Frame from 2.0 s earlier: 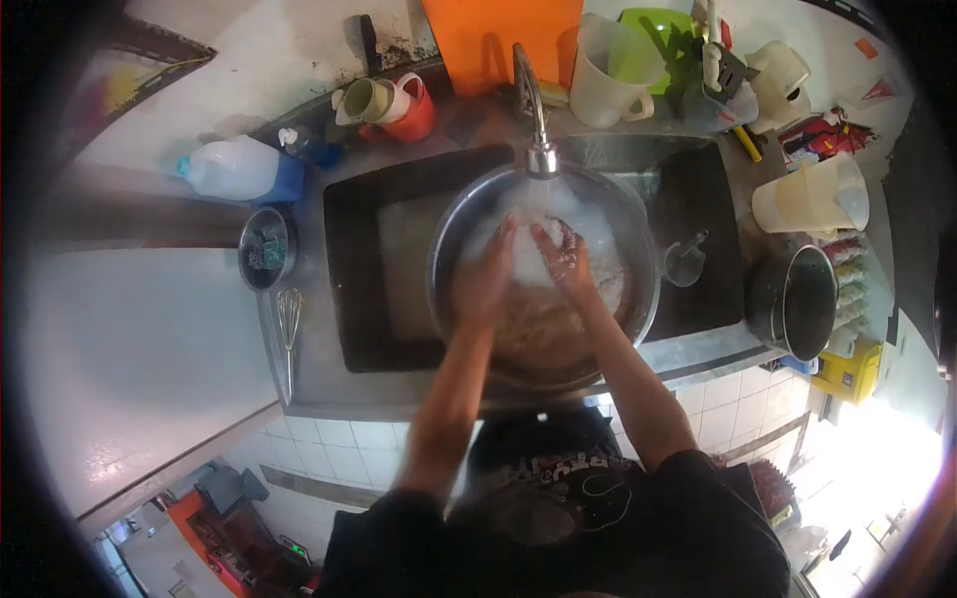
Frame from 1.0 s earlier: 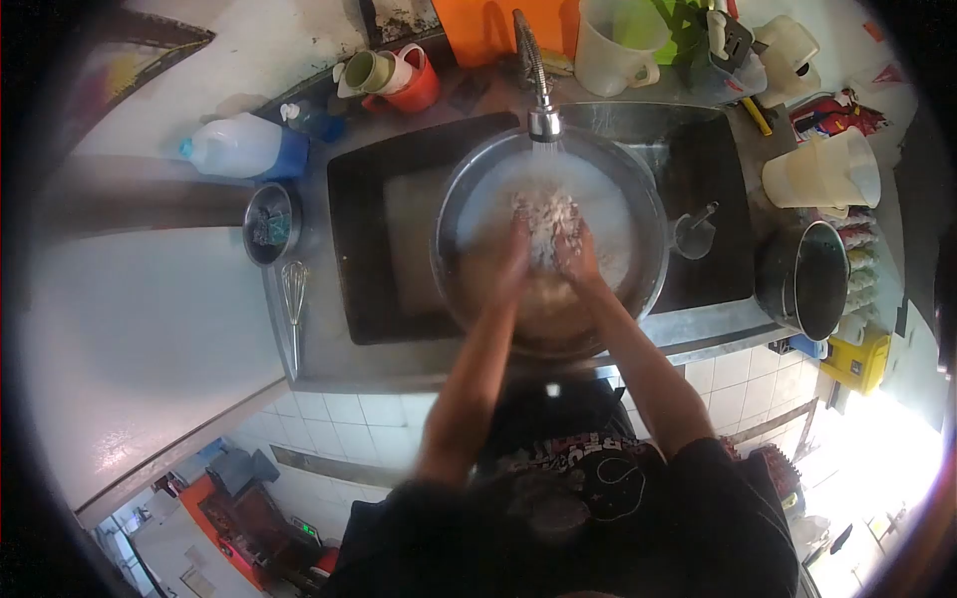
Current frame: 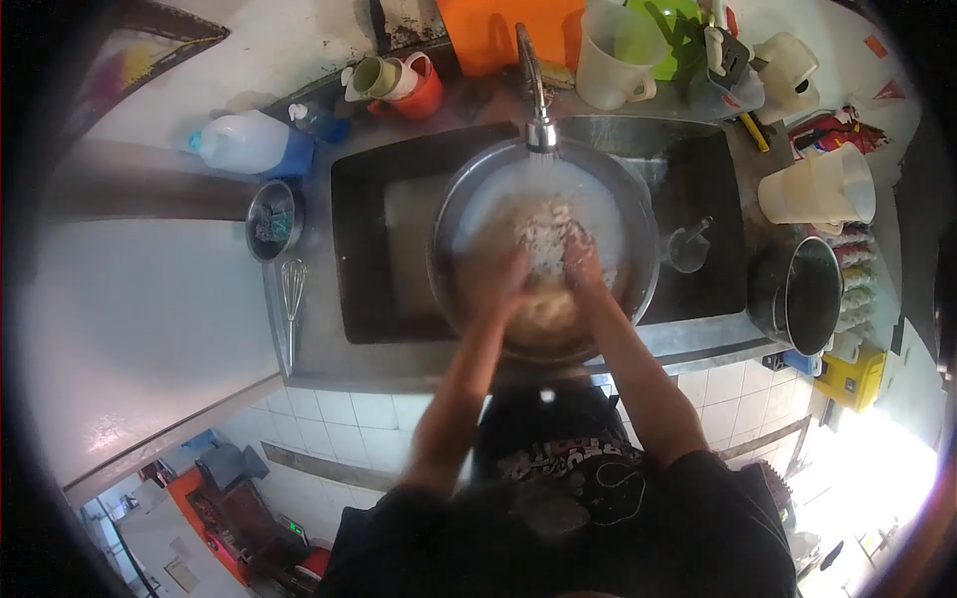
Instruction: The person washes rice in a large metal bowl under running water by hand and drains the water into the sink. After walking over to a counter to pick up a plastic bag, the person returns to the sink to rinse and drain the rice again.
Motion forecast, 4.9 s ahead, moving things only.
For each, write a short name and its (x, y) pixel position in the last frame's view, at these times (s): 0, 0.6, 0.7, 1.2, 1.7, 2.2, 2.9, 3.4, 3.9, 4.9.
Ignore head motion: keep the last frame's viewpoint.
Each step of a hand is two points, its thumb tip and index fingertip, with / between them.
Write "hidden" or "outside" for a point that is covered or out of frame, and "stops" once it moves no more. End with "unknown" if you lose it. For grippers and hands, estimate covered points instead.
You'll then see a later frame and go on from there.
white rice: (547, 239) (539, 256) (538, 257) (547, 237) (551, 284) (553, 254) (547, 246) (545, 262) (544, 241) (541, 256)
left hand: (525, 236)/(531, 230) (547, 233)/(547, 203) (538, 233)/(528, 205) (537, 225)/(539, 215) (512, 262)/(489, 234) (517, 249)/(522, 242) (528, 240)/(516, 215) (531, 212)/(506, 191) (510, 245)/(508, 223) (515, 257)/(505, 228)
right hand: (564, 226)/(559, 218) (556, 288)/(553, 242) (555, 279)/(554, 234) (558, 221)/(557, 210) (576, 269)/(592, 244) (586, 251)/(580, 243) (561, 225)/(564, 205) (543, 211)/(556, 192) (569, 243)/(579, 209) (569, 255)/(574, 218)

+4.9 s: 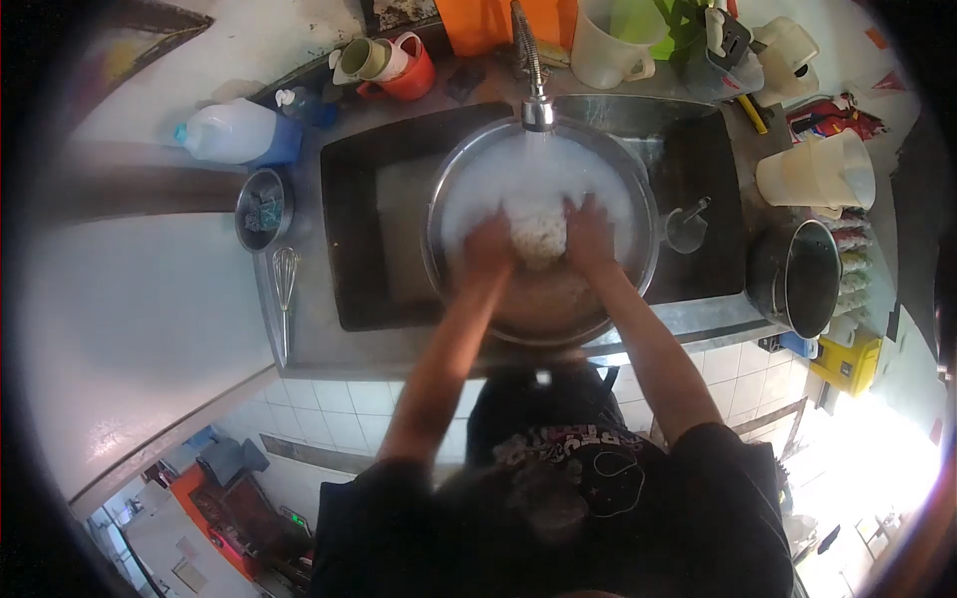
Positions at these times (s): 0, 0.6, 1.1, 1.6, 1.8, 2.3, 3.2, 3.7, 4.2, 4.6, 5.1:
white rice: (538, 236) (544, 233) (544, 206) (539, 232) (540, 212) (540, 208) (542, 225) (540, 216) (541, 202) (536, 201) (528, 199)
left hand: (511, 238)/(501, 208) (522, 216)/(482, 180) (524, 200)/(544, 187) (515, 228)/(498, 204) (522, 225)/(515, 217) (515, 206)/(537, 187) (524, 206)/(501, 195) (524, 211)/(544, 194) (532, 208)/(529, 189) (511, 214)/(506, 189) (518, 210)/(499, 176)
right hand: (567, 235)/(571, 198) (554, 203)/(586, 167) (552, 211)/(547, 192) (562, 231)/(568, 201) (561, 214)/(566, 189) (550, 216)/(558, 188) (564, 222)/(570, 187) (545, 214)/(548, 193) (555, 219)/(560, 183) (564, 231)/(563, 195) (537, 217)/(528, 177)

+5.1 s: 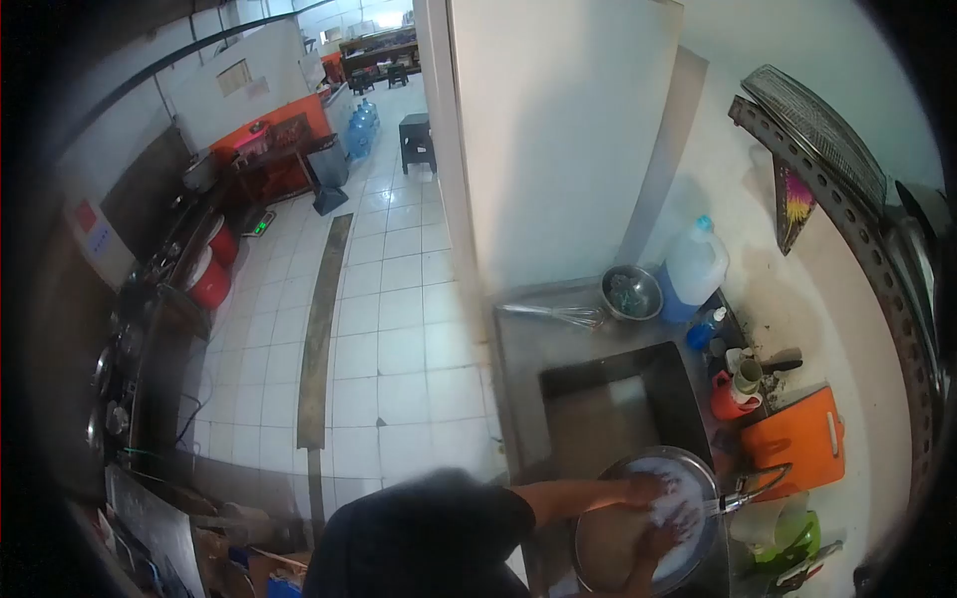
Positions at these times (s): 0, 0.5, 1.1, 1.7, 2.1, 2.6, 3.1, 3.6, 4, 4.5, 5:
large metal bowl: (646, 523) (646, 523) (646, 523) (659, 537) (666, 546) (666, 546) (665, 547) (665, 542) (671, 547) (665, 547) (654, 551)
chrome faucet spout: (757, 487) (757, 487) (760, 487) (758, 507) (758, 506) (768, 521) (762, 514) (762, 504) stops
left hand: (654, 506)/(676, 488) (678, 516)/(687, 515) (687, 516)/(686, 509) (659, 491)/(666, 484) (620, 466)/(623, 456) (605, 459)/(608, 448) (618, 475)/(614, 465) (611, 473)/(607, 468) (609, 484)/(612, 474) (606, 481)/(610, 469) (608, 473)/(600, 468)
right hand: (656, 521)/(684, 508) (699, 520)/(715, 516) (737, 493)/(744, 495) (733, 534)/(747, 520) (728, 538)/(745, 519) (734, 562)/(749, 551) (728, 535)/(738, 521) (730, 530)/(740, 515) (729, 536)/(748, 518) (713, 570)/(721, 564) (666, 588)/(666, 588)

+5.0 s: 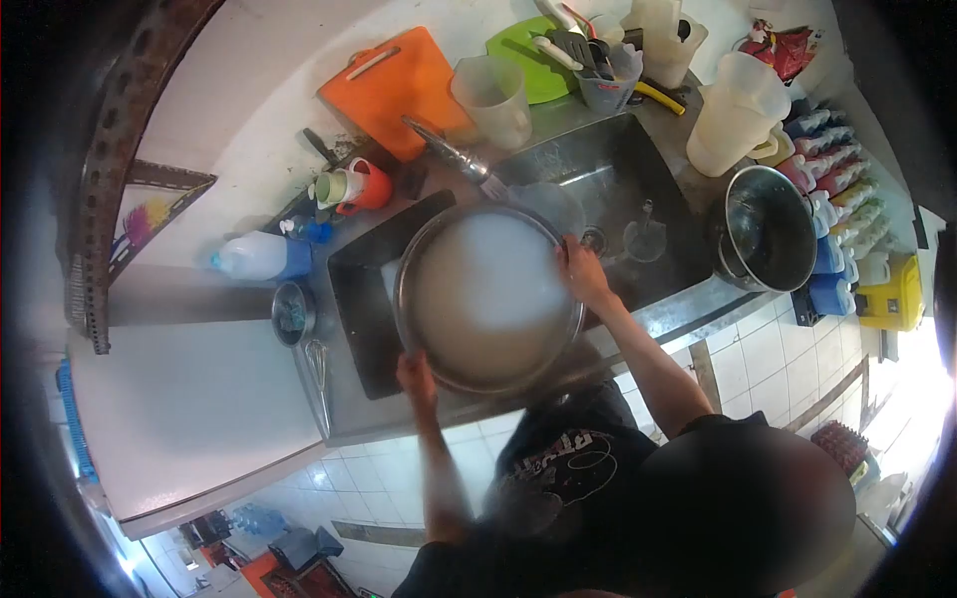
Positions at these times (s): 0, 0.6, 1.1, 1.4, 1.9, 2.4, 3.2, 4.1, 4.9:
large metal bowl: (489, 298) (485, 313) (487, 310) (487, 311) (486, 311) (484, 310) (474, 314) (467, 335) (467, 335)
chrome faucet spout: (450, 152) (450, 152) (455, 139) (452, 138) (462, 136) (460, 138) (476, 134) (476, 134) hidden
left hand: (421, 350)/(421, 355) (416, 353)/(414, 362) (416, 355)/(415, 358) (416, 355)/(414, 359) (414, 355)/(415, 361) (413, 355)/(416, 364) (419, 362)/(410, 350) (429, 365)/(421, 359) (347, 539)/(344, 532)
right hand: (560, 248)/(565, 242) (503, 203)/(519, 181) (477, 166)/(466, 149) (478, 168)/(457, 148) (492, 158)/(468, 141) (482, 165)/(453, 148) (552, 276)/(563, 269) (474, 335)/(458, 304) (293, 491)/(271, 479)

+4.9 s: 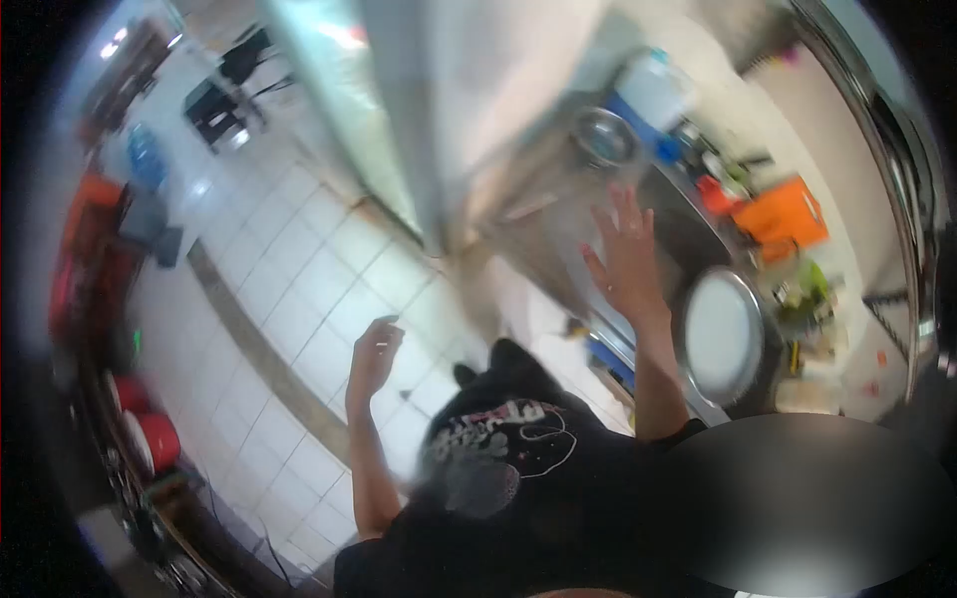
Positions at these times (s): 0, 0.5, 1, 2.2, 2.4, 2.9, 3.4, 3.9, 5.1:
left hand: (402, 332)/(401, 319) (231, 320)/(231, 321) (202, 303)/(207, 314) (131, 175)/(132, 179) (121, 136)/(121, 138) (125, 132)/(126, 135) (116, 117)/(117, 119) (113, 120)/(113, 121) (104, 114)/(105, 115)
right hand: (591, 249)/(601, 208) (251, 183)/(243, 167) (188, 152)/(184, 145) (159, 98)/(161, 93) (176, 89)/(182, 84) (144, 79)/(146, 76) (152, 73)/(156, 70) (132, 78)/(134, 77) (109, 80)/(109, 79)

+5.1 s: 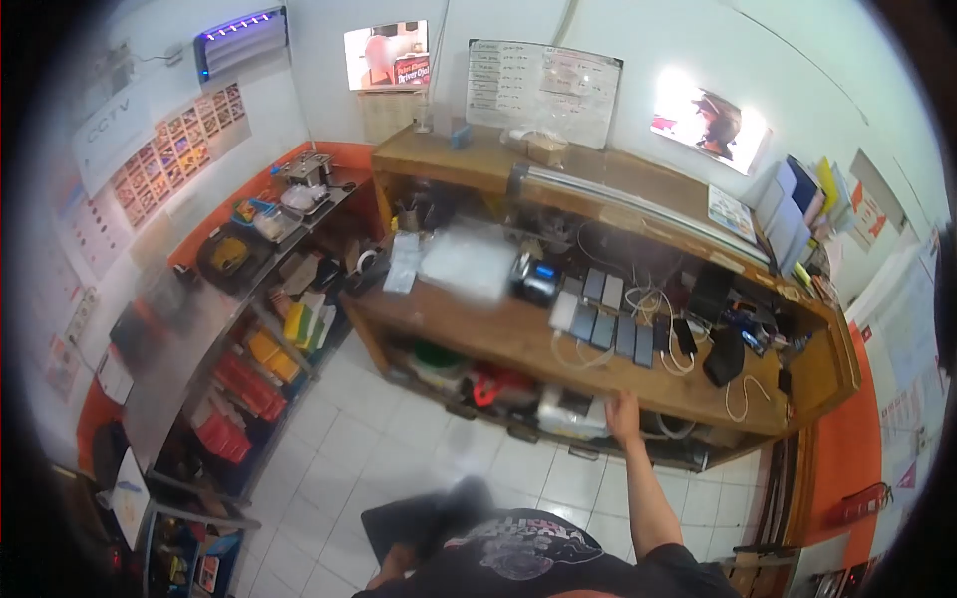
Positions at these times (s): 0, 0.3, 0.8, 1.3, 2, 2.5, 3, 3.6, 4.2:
clear plastic bag with brown box and receipt: (541, 144) (541, 144) (540, 142) (576, 165) (608, 144) (694, 182) hidden hidden hidden
left hand: (415, 549)/(414, 549) (408, 491)/(408, 493) (404, 397)/(408, 406) (402, 365)/(404, 375) (418, 360)/(420, 369) (441, 341)/(443, 349) (432, 482)/(438, 485) outside outside
right hand: (608, 405)/(614, 395) (561, 181)/(570, 175) (547, 125)/(555, 128) (590, 145)/(596, 144) (622, 126)/(628, 131) (699, 167)/(705, 171) (631, 186)/(631, 179) (385, 512)/(368, 514) outside

